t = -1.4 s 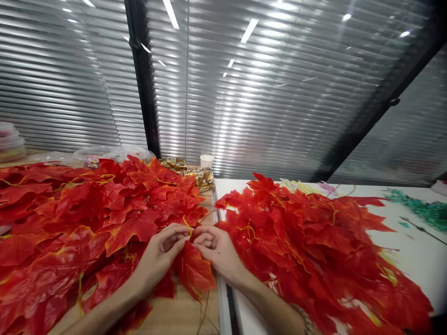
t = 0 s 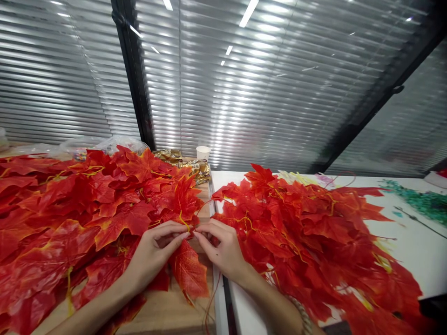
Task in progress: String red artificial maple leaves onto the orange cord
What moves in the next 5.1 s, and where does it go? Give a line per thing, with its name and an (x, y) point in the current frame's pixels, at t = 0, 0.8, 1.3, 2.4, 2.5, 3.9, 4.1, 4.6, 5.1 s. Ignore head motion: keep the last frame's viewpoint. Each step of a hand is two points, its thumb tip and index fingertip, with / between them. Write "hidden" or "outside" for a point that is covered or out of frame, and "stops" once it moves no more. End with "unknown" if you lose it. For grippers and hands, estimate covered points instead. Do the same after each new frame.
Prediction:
red maple leaf sprig with yellow stem: (189, 242) (189, 243) (189, 244) (194, 242) (197, 238) (286, 134) (309, 123) (348, 112) (243, 187)
orange cord: (196, 223) (196, 225) (195, 225) (197, 225) (202, 223) (187, 248) (186, 244) (193, 238) (178, 227)
left hand: (188, 236)/(193, 233) (188, 237)/(195, 235) (191, 240)/(195, 238) (188, 235)/(192, 225) (185, 231)/(189, 217) (179, 261)/(179, 271) (174, 259)/(174, 272) (179, 252)/(190, 246) (178, 230)/(182, 227)
right hand: (198, 234)/(194, 235) (197, 236)/(192, 236) (197, 235)/(191, 238) (194, 238)/(194, 244) (199, 232)/(199, 235) (284, 137)/(286, 140) (306, 128)/(310, 128) (341, 114)/(344, 114) (255, 210)/(261, 218)

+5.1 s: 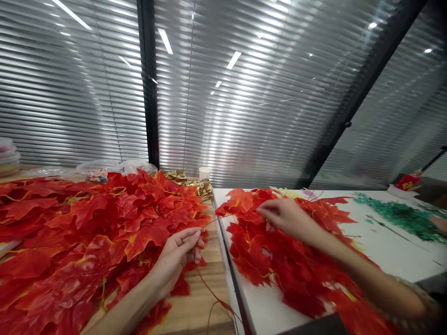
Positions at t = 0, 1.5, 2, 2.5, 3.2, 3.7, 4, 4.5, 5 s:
orange cord: (201, 233) (241, 250) (229, 260) (236, 258) (234, 264) (237, 263) (234, 258) (224, 261) (237, 268)
left hand: (202, 234)/(203, 234) outside/(221, 334) unknown
right hand: (258, 217)/(263, 223) (242, 196)/(238, 198) (243, 197)/(238, 199) (242, 199)/(238, 200) (235, 199)/(232, 201) (242, 197)/(240, 199) (240, 199)/(240, 199) (241, 199)/(239, 199) (236, 201)/(229, 201)

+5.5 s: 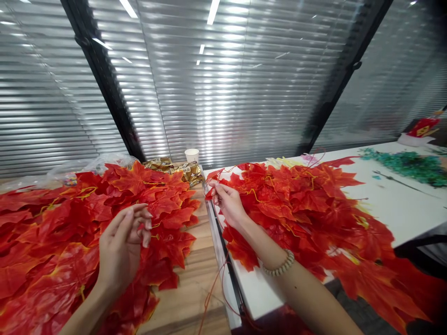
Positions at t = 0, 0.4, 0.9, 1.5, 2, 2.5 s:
red maple leaf sprig with yellow stem: (165, 242) (165, 242) (169, 235) (169, 209) (170, 214) (173, 209)
left hand: (139, 213)/(146, 208) (161, 222)/(159, 214) (163, 224)/(162, 226) (159, 214)/(156, 218) (158, 214)/(155, 217) (163, 216)/(158, 221)

